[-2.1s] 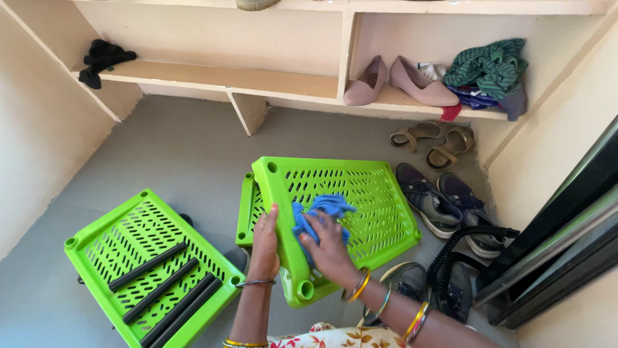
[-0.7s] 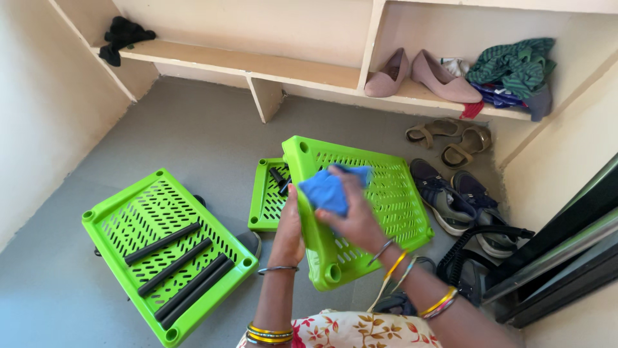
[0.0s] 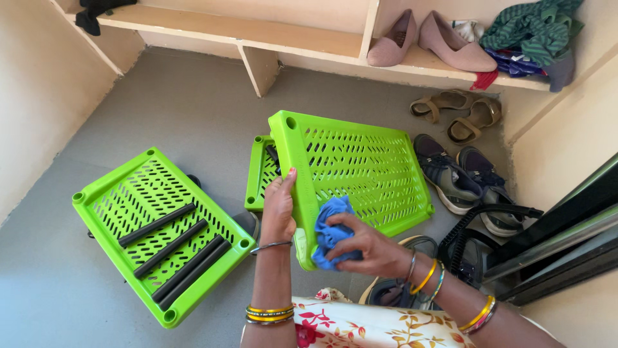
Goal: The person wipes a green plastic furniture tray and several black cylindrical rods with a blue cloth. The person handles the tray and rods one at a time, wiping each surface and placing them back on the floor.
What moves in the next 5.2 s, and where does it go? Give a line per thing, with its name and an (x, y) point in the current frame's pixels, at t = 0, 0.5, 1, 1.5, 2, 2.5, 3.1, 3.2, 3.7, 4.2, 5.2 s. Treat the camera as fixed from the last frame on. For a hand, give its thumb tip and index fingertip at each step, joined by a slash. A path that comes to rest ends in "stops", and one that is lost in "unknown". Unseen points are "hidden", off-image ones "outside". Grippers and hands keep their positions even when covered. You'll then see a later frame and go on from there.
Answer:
green perforated plastic tray: (351, 180) (350, 181) (347, 182) (350, 185) (349, 179) (367, 169) (358, 167) (356, 165) (360, 167) (352, 175) (356, 179)
blue cloth: (334, 230) (320, 233) (325, 213) (343, 197) (330, 219) (346, 198) (341, 187) (340, 188) (344, 192) (375, 205) (328, 162)
left hand: (292, 171)/(301, 173) (292, 169)/(300, 174) (292, 171)/(302, 173) (297, 174)/(304, 173) (289, 166)/(299, 166) (308, 180)/(320, 179) (319, 196)/(304, 183) (314, 197)/(302, 183) (315, 190)/(310, 182) (315, 201)/(294, 180) (326, 217)/(299, 176)
right hand: (340, 272)/(329, 261) (329, 283)/(313, 274) (322, 256)/(308, 242) (333, 209)/(331, 204) (323, 266)/(313, 242) (337, 243)/(327, 223) (316, 221)/(319, 210) (327, 223)/(328, 213) (335, 197)/(340, 172) (354, 193)/(377, 181) (316, 184)/(329, 159)

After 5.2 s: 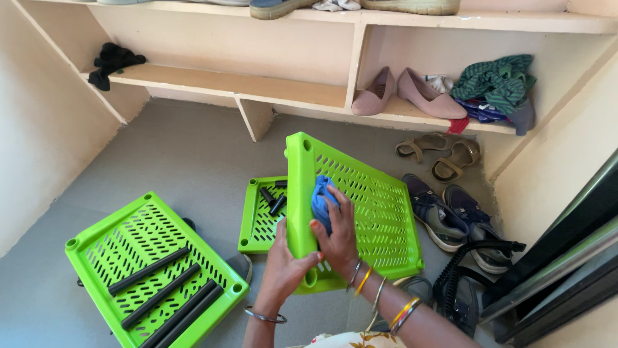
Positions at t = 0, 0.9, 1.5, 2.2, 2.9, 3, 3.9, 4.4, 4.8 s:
green perforated plastic tray: (351, 217) (365, 226) (363, 243) (358, 241) (358, 244) (352, 239) (346, 254) (335, 268) (343, 259)
blue cloth: (324, 201) (378, 164) (331, 196) (337, 215) (360, 212) (367, 210) (449, 227) (431, 221) (461, 213)
left hand: (323, 254)/(298, 214) (320, 277)/(304, 226) (312, 229)/(290, 215) (310, 230)/(285, 219) (299, 239)/(281, 224) (291, 239)/(275, 225) (306, 278)/(287, 258) (356, 273)/(344, 254) (333, 272)/(325, 244)
right hand: (314, 222)/(325, 198) (367, 170)/(388, 141) (318, 199)/(330, 167) (336, 211)/(329, 194) (350, 231)/(356, 204) (358, 230)/(362, 198) (444, 240)/(441, 207) (437, 237)/(428, 211) (447, 210)/(449, 185)

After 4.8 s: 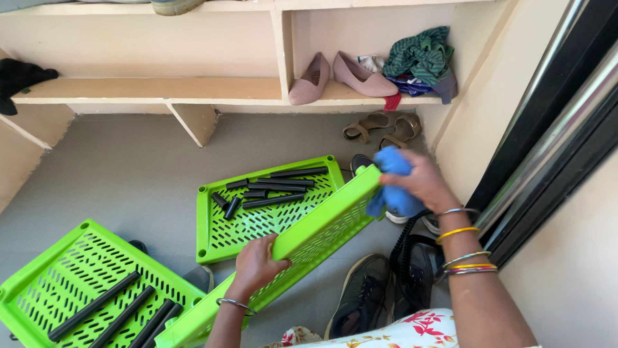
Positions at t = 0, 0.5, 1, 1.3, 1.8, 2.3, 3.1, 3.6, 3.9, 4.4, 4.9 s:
green perforated plastic tray: (295, 249) (304, 226) (287, 231) (279, 229) (278, 224) (277, 196) (289, 193) (284, 187) (287, 182) (291, 184) (291, 188)
blue cloth: (394, 182) (393, 174) (310, 161) (338, 164) (313, 172) (344, 168) (328, 158) (258, 198) (242, 208) (251, 232) (263, 218)
left hand: (289, 265)/(278, 239) (286, 251)/(277, 235) (298, 214)/(264, 222) (282, 212)/(253, 220) (267, 217)/(252, 218) (183, 234)/(209, 212) (179, 225)/(192, 215) (176, 218)/(187, 210) (191, 214)/(201, 203) (206, 218)/(210, 206) (195, 218)/(203, 204)
right hand: (380, 182)/(380, 158) (371, 177)/(378, 152) (292, 181)/(298, 140) (314, 165)/(326, 130) (298, 175)/(309, 139) (328, 165)/(334, 144) (319, 155)/(338, 127) (251, 210)/(253, 175) (232, 246)/(210, 225) (244, 249)/(232, 229) (235, 254)/(254, 205)

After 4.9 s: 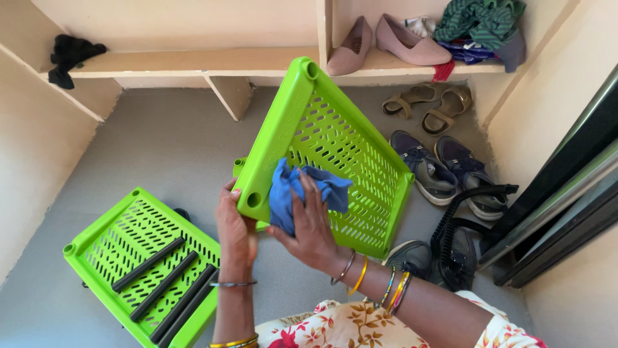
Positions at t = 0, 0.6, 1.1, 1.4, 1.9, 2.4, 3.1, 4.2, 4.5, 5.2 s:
green perforated plastic tray: (328, 166) (337, 160) (319, 180) (310, 184) (307, 186) (304, 190) (301, 189) (300, 191) stops
blue cloth: (299, 195) (293, 165) (289, 195) (280, 180) (316, 144) (325, 164) (319, 187) (299, 212) (286, 223) (265, 212)
left hand: (234, 191)/(241, 177) (279, 193)/(267, 185) (269, 201)/(230, 188) (250, 186)/(218, 168) (261, 196)/(224, 171) (253, 198)/(219, 179) (248, 195)/(213, 178) (248, 198)/(213, 181) (247, 197)/(212, 181) (242, 201)/(210, 185)
right hand: (270, 229)/(291, 182) (273, 217)/(266, 189) (269, 239)/(266, 203) (282, 180)/(293, 148) (310, 154)/(309, 125) (334, 159)/(333, 142) (311, 196)/(336, 157) (305, 194)/(306, 182) (309, 200)/(308, 187) (261, 245)/(268, 204)

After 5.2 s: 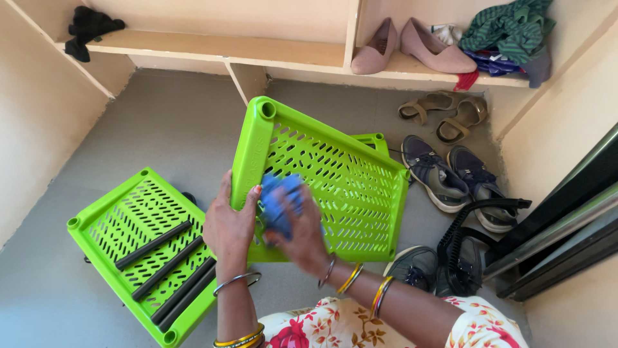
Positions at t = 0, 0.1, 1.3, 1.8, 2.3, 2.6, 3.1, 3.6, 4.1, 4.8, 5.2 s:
green perforated plastic tray: (315, 188) (314, 184) (327, 183) (326, 194) (324, 192) (329, 188) (325, 192) (331, 195) (354, 203) (373, 207) (360, 209)
blue cloth: (280, 203) (280, 211) (361, 173) (289, 102) (319, 137) (315, 129) (368, 140) (371, 151) (390, 168) (308, 206) (450, 163)
left hand: (260, 190)/(228, 172) (259, 190)/(228, 171) (281, 191)/(248, 167) (287, 197)/(254, 165) (286, 196)/(250, 165) (286, 202)/(250, 169) (279, 214)/(240, 187) (266, 218)/(232, 200) (271, 219)/(257, 199) (284, 227)/(273, 204) (277, 225)/(269, 205)
right hand: (273, 236)/(284, 195) (287, 234)/(282, 206) (358, 162)/(371, 150) (282, 119)/(292, 93) (310, 146)/(326, 111) (317, 140)/(307, 111) (368, 130)/(378, 106) (351, 161)/(363, 124) (397, 181)/(392, 161) (315, 204)/(309, 197) (457, 177)/(460, 153)

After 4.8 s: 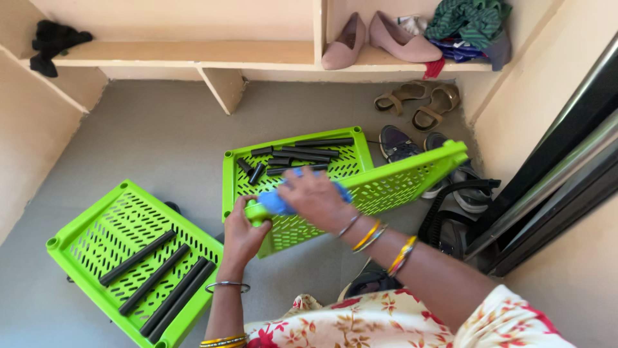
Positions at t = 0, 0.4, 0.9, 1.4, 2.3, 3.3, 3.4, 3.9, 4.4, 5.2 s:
green perforated plastic tray: (352, 195) (341, 198) (338, 194) (337, 195) (338, 192) (341, 191) (342, 190) (339, 196) (325, 197) (355, 187)
blue cloth: (288, 198) (424, 148) (446, 164) (354, 148) (345, 148) (313, 155) (295, 179) (348, 179) (299, 229) (320, 206)
left hand: (267, 221)/(254, 200) (260, 220)/(251, 202) (258, 220)/(249, 202) (258, 215)/(246, 197) (268, 217)/(251, 190) (279, 189)/(273, 180) (278, 188)/(272, 179) (283, 191)/(273, 178) (254, 181)/(254, 184) (298, 182)/(284, 170)
right hand: (295, 196)/(288, 190) (431, 161)/(432, 138) (437, 167)/(456, 153) (360, 160)/(358, 147) (340, 165)/(345, 143) (317, 178)/(308, 152) (297, 204)/(284, 176) (344, 172)/(338, 150) (304, 257)/(288, 220) (308, 219)/(321, 179)

